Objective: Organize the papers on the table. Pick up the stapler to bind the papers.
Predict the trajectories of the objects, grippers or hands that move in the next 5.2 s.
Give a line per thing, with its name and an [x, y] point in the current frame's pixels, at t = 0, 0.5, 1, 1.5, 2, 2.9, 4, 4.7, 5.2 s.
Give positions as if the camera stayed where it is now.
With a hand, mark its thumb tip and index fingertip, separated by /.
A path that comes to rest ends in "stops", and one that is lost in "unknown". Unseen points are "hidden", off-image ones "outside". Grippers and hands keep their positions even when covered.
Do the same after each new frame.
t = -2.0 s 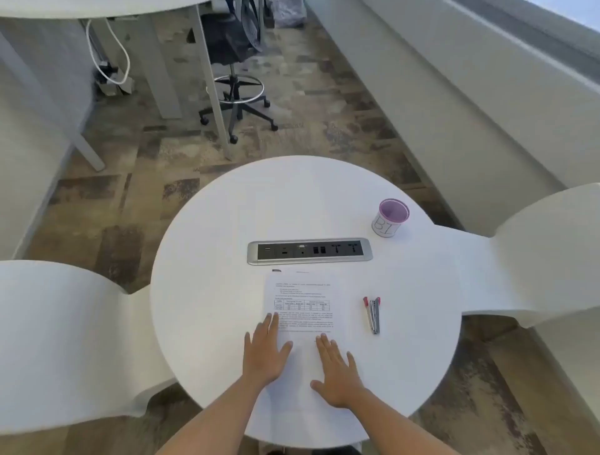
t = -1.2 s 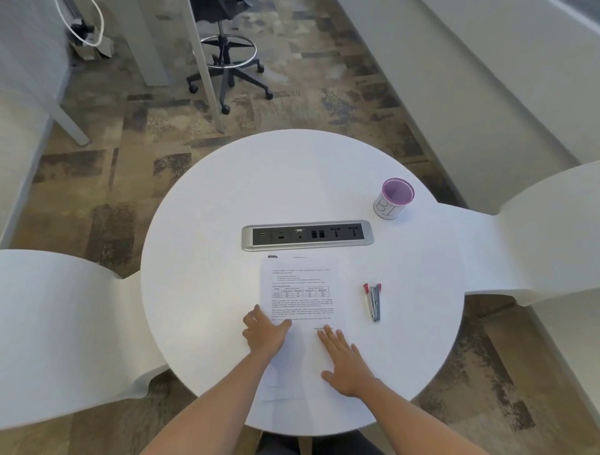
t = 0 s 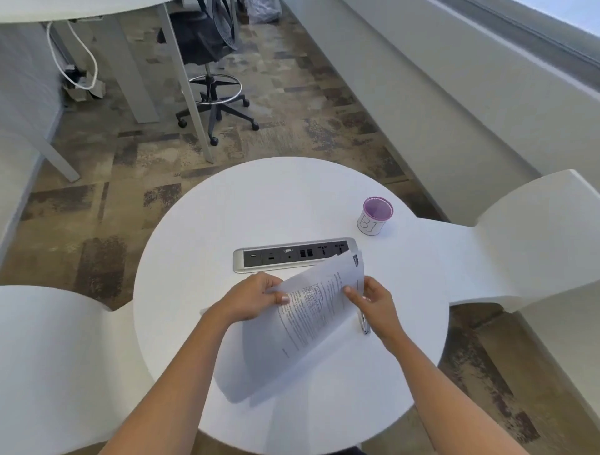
stack of printed white papers: [286, 328] [285, 330] [293, 342] [287, 344] stops
small silver and red stapler: [364, 322] [364, 322] [364, 322] [364, 314] [367, 319] [346, 319] [334, 308] [327, 305] [328, 300]
left hand: [288, 299]/[278, 305] [285, 295]/[282, 273] [296, 368]/[294, 324] [294, 373]/[290, 326] [294, 374]/[290, 326] [327, 341]/[311, 292] [329, 344]/[313, 291] [326, 343]/[311, 291] [326, 340]/[312, 290]
right hand: [342, 290]/[348, 279] [344, 316]/[343, 312] [356, 321]/[353, 322] [386, 320]/[357, 309] [374, 324]/[369, 317] [339, 315]/[337, 319] [333, 314]/[335, 317] [326, 310]/[328, 313] [325, 302]/[324, 311]

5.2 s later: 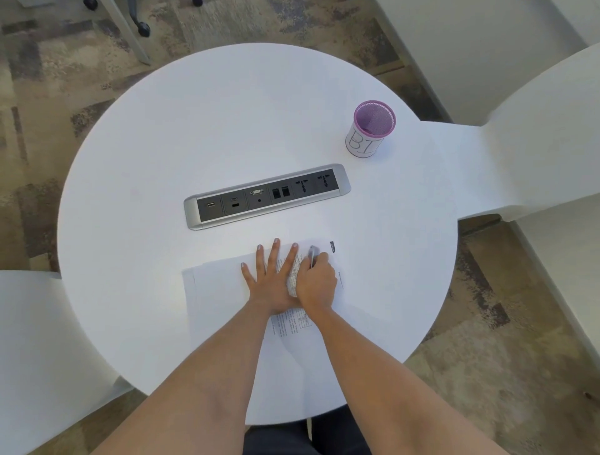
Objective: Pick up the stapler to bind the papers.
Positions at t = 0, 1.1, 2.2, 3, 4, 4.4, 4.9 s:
stack of printed white papers: [269, 304] [312, 319] [338, 309] stops
small silver and red stapler: [313, 259] [334, 274] [303, 282] [295, 280] [297, 283] [299, 270] [331, 295]
left hand: [315, 299]/[292, 243] [276, 287]/[280, 249] [306, 316]/[267, 267] [310, 317]/[273, 261] [309, 318]/[273, 262] [309, 317]/[272, 262] [314, 302]/[251, 274]
right hand: [309, 256]/[310, 266] [334, 274]/[335, 256] [304, 283]/[299, 275] [298, 284]/[303, 289] [306, 282]/[298, 279] [294, 272]/[307, 286] [331, 297]/[330, 301]

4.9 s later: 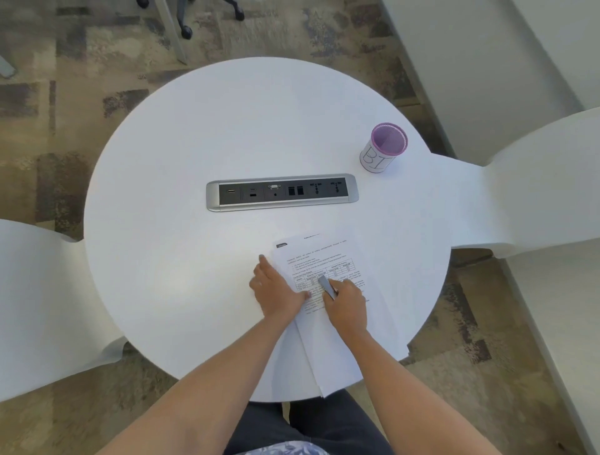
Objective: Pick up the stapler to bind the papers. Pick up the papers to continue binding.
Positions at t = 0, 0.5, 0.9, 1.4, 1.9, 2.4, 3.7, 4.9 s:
stack of printed white papers: [335, 304] [337, 304] [335, 297] [348, 250] [439, 314] hidden hidden hidden
small silver and red stapler: [329, 289] [328, 290] [333, 274] [379, 243] [464, 207] [514, 210] [571, 269] [561, 317]
left hand: [312, 293]/[259, 258] [301, 277]/[287, 277] [303, 256]/[300, 268] [329, 190]/[345, 193] [413, 45]/[456, 81] unknown
right hand: [329, 290]/[327, 294] [328, 292]/[327, 296] [328, 277]/[332, 286] [352, 237]/[358, 225] [418, 198]/[465, 129] [483, 198]/[549, 96] unknown

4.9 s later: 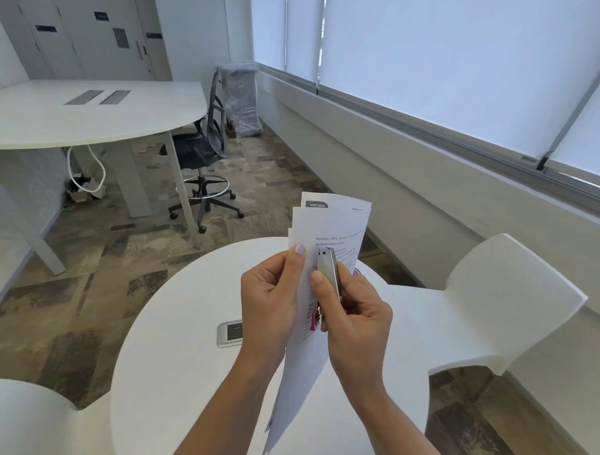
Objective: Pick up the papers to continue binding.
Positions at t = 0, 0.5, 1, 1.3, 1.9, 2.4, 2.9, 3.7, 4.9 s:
stack of printed white papers: [309, 319] [315, 321] [320, 322] [321, 323] [329, 299] [309, 326] [318, 331] [309, 343] [305, 363]
small silver and red stapler: [327, 281] [333, 288] [335, 290] [335, 291] [336, 296] [330, 298] [339, 299] [336, 302] [327, 312]
left hand: [302, 243]/[323, 252] [301, 247]/[323, 253] [304, 255]/[324, 255] [306, 256]/[324, 256] [317, 265]/[333, 271] [300, 257]/[313, 259] [305, 256]/[323, 267] [308, 256]/[319, 269] [302, 267]/[316, 280]
right hand: [318, 276]/[317, 260] [319, 283]/[325, 267] [321, 287]/[327, 262] [320, 288]/[326, 264] [318, 290]/[328, 273] [315, 295]/[324, 274] [320, 297]/[335, 271] [326, 299]/[336, 272] [313, 305]/[317, 284]

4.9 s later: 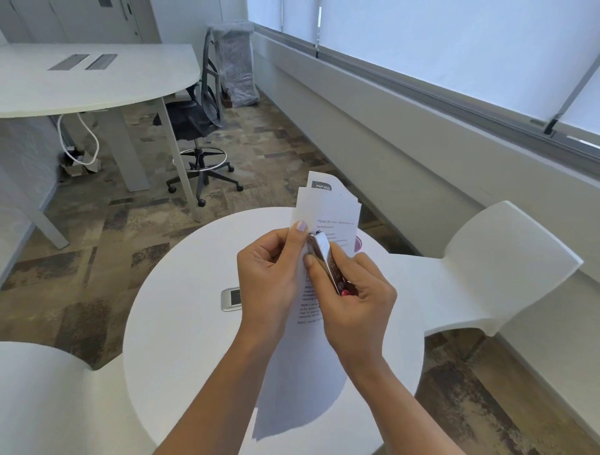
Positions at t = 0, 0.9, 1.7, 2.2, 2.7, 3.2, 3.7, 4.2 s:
stack of printed white papers: [307, 311] [315, 292] [302, 297] [293, 312] [288, 319] [290, 318] stops
small silver and red stapler: [329, 264] [330, 263] [329, 257] [325, 261] [319, 276] [318, 279] [319, 275] [321, 272]
left hand: [304, 221]/[318, 234] [300, 219]/[319, 227] [294, 217]/[310, 226] [292, 221]/[304, 238] [293, 234]/[304, 254] [298, 236]/[305, 254] [291, 232]/[300, 249] [294, 231]/[303, 247]
right hand: [315, 258]/[319, 237] [315, 260]/[326, 241] [317, 255]/[324, 229] [317, 256]/[316, 234] [309, 272]/[312, 253] [313, 273]/[315, 251] [311, 270]/[311, 247] [313, 268]/[317, 245]

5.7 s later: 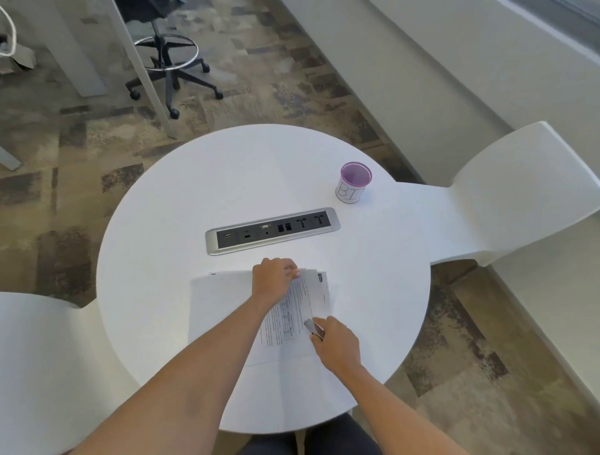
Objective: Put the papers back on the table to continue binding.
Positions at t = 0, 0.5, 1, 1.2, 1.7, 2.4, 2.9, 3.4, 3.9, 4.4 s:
small silver and red stapler: [316, 329] [325, 326] [312, 299] [311, 297] [309, 294] [313, 295] [309, 293] [311, 288] [315, 286] [313, 283]
left hand: [298, 269]/[295, 270] [293, 318]/[282, 285] [314, 328]/[292, 278] stops
right hand: [314, 331]/[316, 331] [321, 325]/[322, 317] [312, 304]/[313, 307] [313, 301]/[313, 306] [313, 295]/[314, 300] [314, 298]/[312, 300] [312, 296]/[314, 303] [311, 289]/[308, 285] [313, 286]/[310, 283] [324, 279]/[312, 277]

